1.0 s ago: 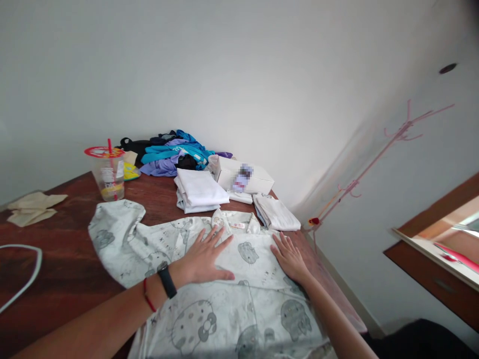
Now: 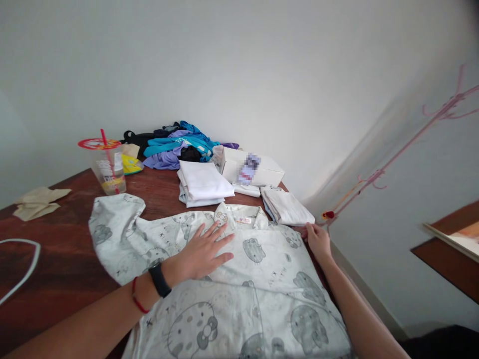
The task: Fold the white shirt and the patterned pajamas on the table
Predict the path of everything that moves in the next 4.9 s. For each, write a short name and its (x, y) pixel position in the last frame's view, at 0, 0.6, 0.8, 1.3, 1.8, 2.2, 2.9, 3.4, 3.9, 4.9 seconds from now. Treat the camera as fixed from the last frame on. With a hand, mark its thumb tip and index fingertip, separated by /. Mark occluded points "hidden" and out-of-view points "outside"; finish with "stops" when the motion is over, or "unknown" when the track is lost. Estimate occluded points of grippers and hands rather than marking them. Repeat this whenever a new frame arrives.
white Hello Kitty patterned pajama top: (234, 284) (232, 283) (233, 282) (227, 284) (228, 284) (232, 281) (239, 286) (239, 288) (244, 291) (254, 298)

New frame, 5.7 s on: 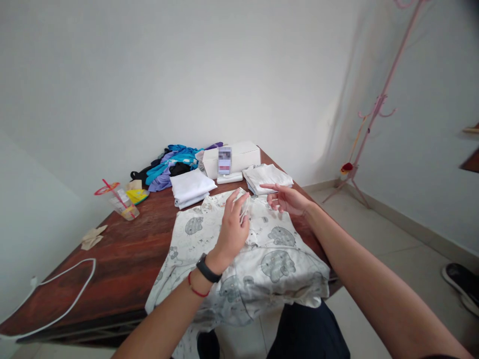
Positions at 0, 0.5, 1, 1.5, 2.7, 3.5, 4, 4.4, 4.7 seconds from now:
white Hello Kitty patterned pajama top: (239, 257) (232, 256) (228, 260) (227, 261) (232, 257) stops
left hand: (242, 216)/(250, 194) (302, 281)/(310, 257) (289, 298)/(286, 269) (295, 313)/(288, 267) unknown
right hand: (274, 186)/(261, 188) (266, 215)/(254, 208) (267, 213)/(256, 205) (257, 218)/(255, 209) (271, 189)/(272, 186) (268, 208)/(270, 208) (269, 209)/(279, 207) (272, 210)/(281, 206) (273, 210)/(283, 205)

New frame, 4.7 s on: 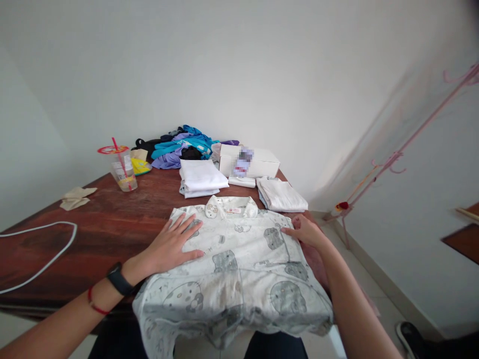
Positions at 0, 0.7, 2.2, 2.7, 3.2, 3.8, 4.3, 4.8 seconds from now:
white Hello Kitty patterned pajama top: (231, 267) (227, 272) (215, 273) (213, 273) (221, 260) (222, 264) (219, 269) (217, 268)
left hand: (200, 254)/(201, 223) (201, 248)/(201, 223) (235, 206)/(240, 201) (239, 205)/(243, 202) (236, 206)/(238, 206) (243, 229)/(246, 206) (251, 264)/(255, 231) (246, 254)/(251, 226)
right hand: (283, 229)/(294, 227) (285, 247)/(286, 234) unknown

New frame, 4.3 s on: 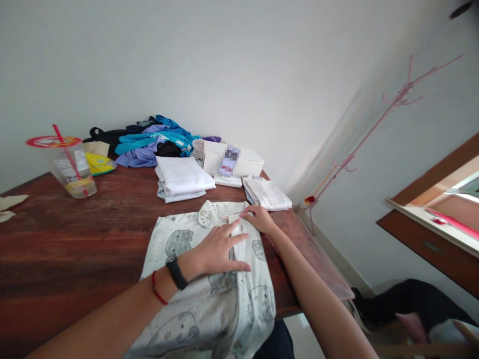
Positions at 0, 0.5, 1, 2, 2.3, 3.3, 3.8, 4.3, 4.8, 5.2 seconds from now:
white Hello Kitty patterned pajama top: (213, 280) (212, 281) (213, 277) (213, 276) (215, 279) (248, 284) (242, 290) (244, 289) (247, 283) (251, 276)
left hand: (251, 272)/(249, 234) (244, 261)/(245, 228) (242, 256)/(243, 227) (132, 242)/(141, 235) (182, 242)/(177, 228) (261, 252)/(251, 215) (218, 334)/(222, 320) (228, 331)/(222, 331) (268, 350)/(257, 347) outside/(296, 357)
right hand: (241, 214)/(243, 216) (242, 210)/(240, 212) (233, 217)/(239, 227) (237, 236)/(238, 234) (236, 236)/(237, 234) (238, 213)/(240, 219) (239, 212)/(237, 218) (241, 209)/(240, 214) (243, 211)/(240, 215) (247, 204)/(252, 216)

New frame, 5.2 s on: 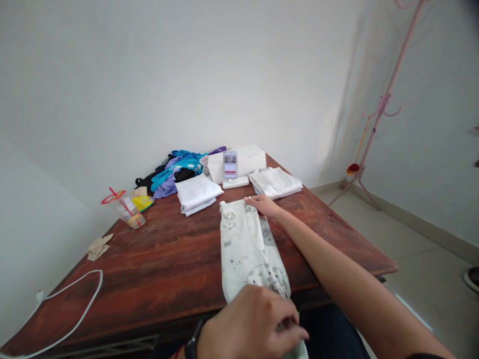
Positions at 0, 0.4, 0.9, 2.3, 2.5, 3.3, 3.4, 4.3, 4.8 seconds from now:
white Hello Kitty patterned pajama top: (251, 261) (258, 270) (256, 266) (258, 264) (252, 262) (257, 262) (257, 262) (254, 261) (254, 258)
left hand: (306, 333)/(300, 327) (273, 260)/(280, 238) (263, 254)/(272, 239) (264, 253)/(269, 234) (261, 246)/(265, 230) (259, 244)/(264, 230) (259, 244)/(264, 230) (255, 240)/(262, 230) (230, 209)/(219, 200)
right hand: (243, 199)/(253, 209) (249, 200)/(258, 206) (247, 203)/(257, 209) (252, 213)/(264, 211) unknown

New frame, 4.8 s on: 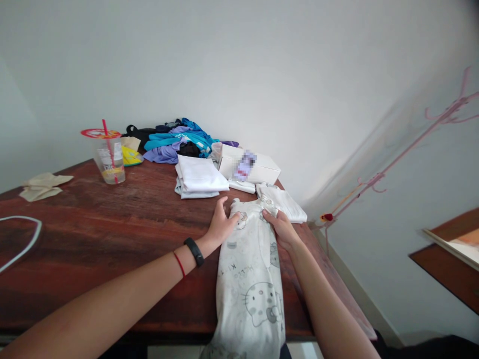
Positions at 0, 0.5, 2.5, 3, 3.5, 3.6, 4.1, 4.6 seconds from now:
white Hello Kitty patterned pajama top: (250, 278) (252, 271) (255, 281) (259, 284) (267, 288) (268, 266) (270, 264) (274, 316)
left hand: (239, 213)/(228, 197) (249, 221)/(251, 216) (254, 273)/(263, 247) (254, 273)/(264, 246) (261, 237)/(270, 212) (253, 227)/(274, 209) (292, 323)/(296, 275) outside

